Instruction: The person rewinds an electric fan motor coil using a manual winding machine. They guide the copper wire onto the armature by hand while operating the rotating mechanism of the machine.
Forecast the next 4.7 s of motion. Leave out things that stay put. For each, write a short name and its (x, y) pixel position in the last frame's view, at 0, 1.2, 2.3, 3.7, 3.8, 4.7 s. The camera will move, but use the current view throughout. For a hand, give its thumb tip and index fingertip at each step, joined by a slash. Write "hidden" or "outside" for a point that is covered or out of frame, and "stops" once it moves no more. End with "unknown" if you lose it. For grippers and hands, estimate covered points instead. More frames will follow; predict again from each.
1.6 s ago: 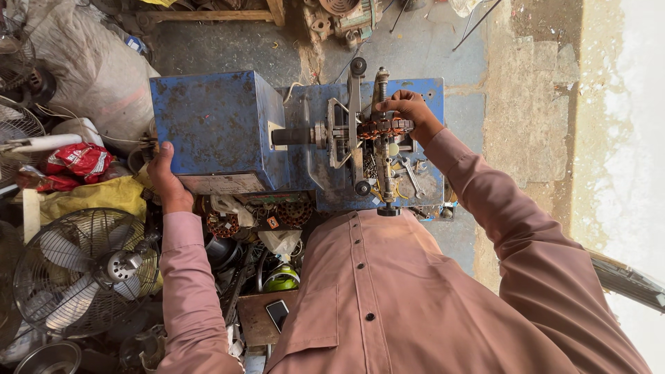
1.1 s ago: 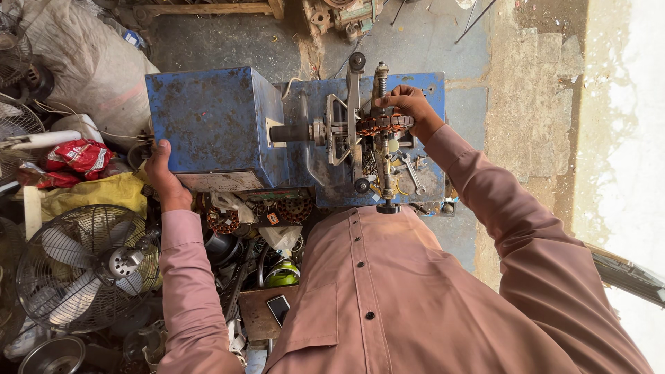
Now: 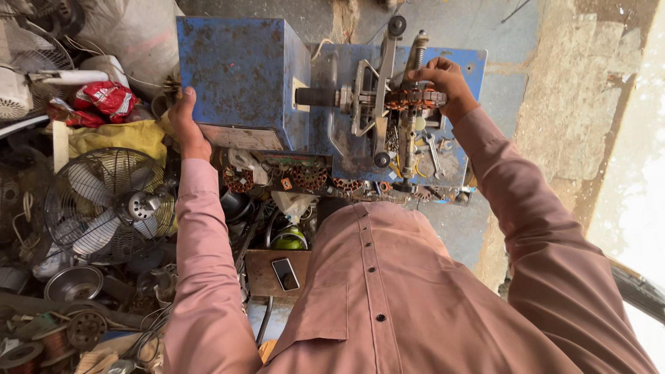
copper-wound fan armature: (414, 100) (417, 99) hidden (439, 93) (438, 92) (433, 104)
left hand: (187, 88)/(193, 97) (192, 90)/(198, 92) (430, 121)/(435, 96) (415, 95)/(411, 94) (423, 78)/(419, 79) (419, 65)/(415, 68)
right hand: (415, 73)/(434, 70) (417, 74)/(435, 71) (399, 112)/(421, 91) (419, 119)/(429, 98) (414, 124)/(428, 99) (457, 104)/(460, 95)

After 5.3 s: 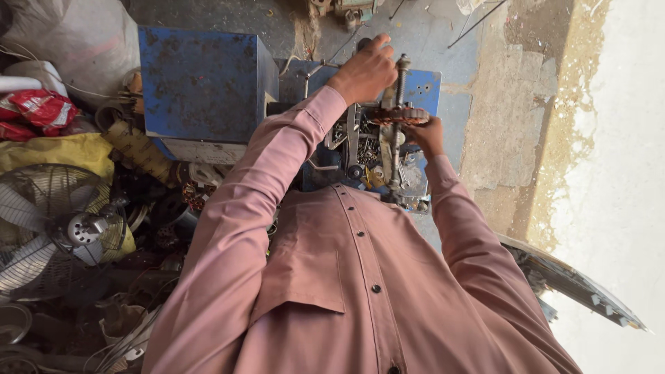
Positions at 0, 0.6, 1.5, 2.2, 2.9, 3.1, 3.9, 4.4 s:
copper-wound fan armature: (399, 116) (384, 117) (378, 116) (392, 117) (375, 117) (376, 116) (377, 113) (381, 116)
left hand: (381, 74)/(373, 81) (382, 65)/(379, 67) (383, 64)/(385, 63) (91, 63)/(81, 47) (131, 125)/(133, 131) (134, 133)/(133, 137) (284, 183)/(283, 183) (298, 167)/(298, 171)
right hand: (402, 124)/(406, 121) (391, 117)/(384, 110) (387, 115)/(375, 111) (450, 77)/(426, 78) (357, 125)/(370, 104) (360, 122)/(371, 103) (398, 78)/(391, 82) (377, 96)/(379, 86)

